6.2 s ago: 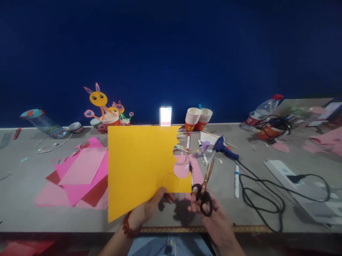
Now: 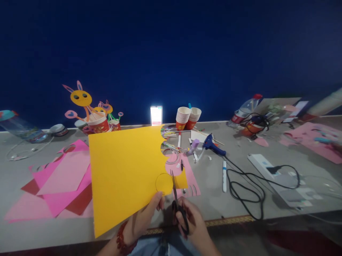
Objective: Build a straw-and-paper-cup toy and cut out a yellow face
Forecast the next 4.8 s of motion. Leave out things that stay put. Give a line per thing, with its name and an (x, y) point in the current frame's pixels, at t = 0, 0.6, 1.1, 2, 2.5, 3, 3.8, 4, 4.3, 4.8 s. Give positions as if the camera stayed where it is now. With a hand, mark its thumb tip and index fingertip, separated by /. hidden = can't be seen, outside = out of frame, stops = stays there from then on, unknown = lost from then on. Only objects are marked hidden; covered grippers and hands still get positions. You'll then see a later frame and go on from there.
yellow paper sheet: (127, 174) (129, 172) (132, 169) (135, 165) (136, 164) (137, 162) (140, 162) (141, 161) (142, 161) (145, 159)
left hand: (161, 192)/(159, 209) (158, 191)/(157, 210) (157, 192)/(155, 210) (156, 194)/(154, 212) (156, 192)/(153, 212) (155, 192)/(152, 213) (156, 195)/(149, 217) (156, 195)/(148, 216) stops
right hand: (176, 211)/(179, 215) (177, 211)/(179, 215) (178, 212)/(181, 217) (181, 212)/(185, 215) (183, 213)/(185, 216) (184, 213)/(185, 217) (184, 218)/(188, 215) (183, 217)/(188, 214) (185, 217)/(188, 215) (182, 219)/(190, 217)

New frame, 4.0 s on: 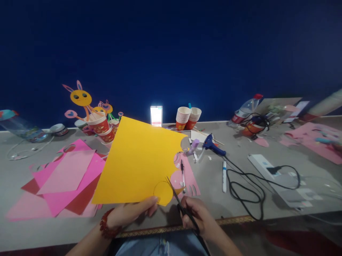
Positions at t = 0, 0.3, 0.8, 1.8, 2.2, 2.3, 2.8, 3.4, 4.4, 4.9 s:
yellow paper sheet: (141, 161) (142, 161) (145, 159) (156, 155) (159, 156) (159, 156) (160, 156) (165, 156) (175, 161) (175, 161)
black-handled scissors: (180, 204) (180, 204) (182, 206) (184, 209) stops
left hand: (155, 195)/(147, 216) (156, 195)/(147, 216) (157, 195)/(145, 214) (153, 191)/(143, 208) (154, 195)/(142, 213) (154, 195)/(142, 213) (153, 195)/(141, 212) (152, 194)/(142, 208) (152, 191)/(149, 199) (152, 191)/(149, 198)
right hand: (183, 217)/(188, 215) (185, 217)/(188, 215) (182, 219)/(189, 217) (182, 222)/(193, 219) (182, 226)/(191, 220) (182, 226)/(191, 220) (180, 222)/(192, 221) (179, 223)/(192, 220) (181, 225)/(194, 219) (182, 225)/(195, 219)

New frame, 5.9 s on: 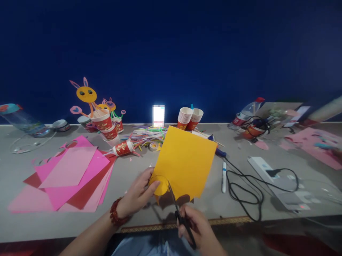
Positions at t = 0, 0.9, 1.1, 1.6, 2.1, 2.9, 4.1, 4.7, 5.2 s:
yellow paper sheet: (186, 163) (195, 170) (195, 170) (194, 169) (195, 170) (200, 175) (196, 172) (210, 174) (206, 170)
black-handled scissors: (178, 210) (177, 208) (177, 207) (176, 206) (176, 206) (179, 208) (180, 204) (182, 200) (179, 195)
left hand: (159, 180)/(163, 173) (163, 186)/(169, 169) (162, 185)/(168, 170) (161, 184)/(168, 169) (162, 185)/(169, 168) (163, 189)/(172, 170) (164, 180)/(166, 186) (167, 179)/(171, 184) (165, 172)/(168, 178)
right hand: (174, 224)/(183, 225) (177, 218)/(179, 223) (177, 217)/(180, 222) (177, 217)/(180, 221) (174, 216)/(182, 222) (176, 219)/(186, 222) (181, 217)/(183, 220) (186, 217)/(187, 216) (183, 211)/(182, 211)

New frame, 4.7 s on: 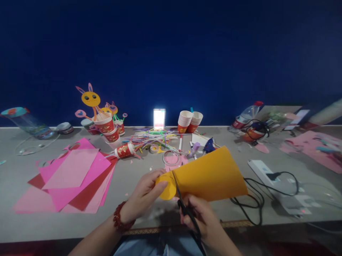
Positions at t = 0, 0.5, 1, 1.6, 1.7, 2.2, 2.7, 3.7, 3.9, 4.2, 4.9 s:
yellow paper sheet: (208, 176) (206, 171) (193, 159) (185, 157) (185, 157) (183, 160) (185, 164) (180, 168) (183, 169) (187, 169) (186, 171)
black-handled scissors: (182, 202) (179, 196) (173, 190) (172, 189) (172, 189) (173, 191) (174, 190) stops
left hand: (167, 181)/(170, 186) (165, 174)/(167, 180) (160, 168)/(162, 175) (159, 166)/(161, 174) (158, 166)/(161, 174) (158, 168)/(160, 176) (161, 171)/(161, 179) (159, 170)/(162, 177) (160, 169)/(162, 178) (160, 169)/(161, 178) (159, 167)/(158, 178)
right hand: (185, 218)/(186, 218) (182, 212)/(182, 213) (176, 201)/(175, 208) (173, 199)/(177, 207) (174, 200)/(177, 208) (173, 202)/(180, 207) (174, 204)/(180, 205) (174, 198)/(178, 203) stops

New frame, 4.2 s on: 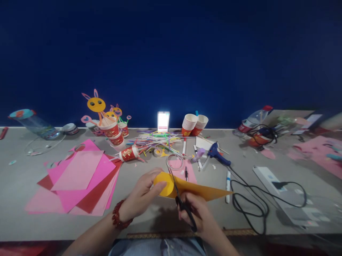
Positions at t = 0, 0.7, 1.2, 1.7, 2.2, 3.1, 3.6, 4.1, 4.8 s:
yellow paper sheet: (197, 190) (196, 193) (198, 193) (198, 194) (189, 191) stops

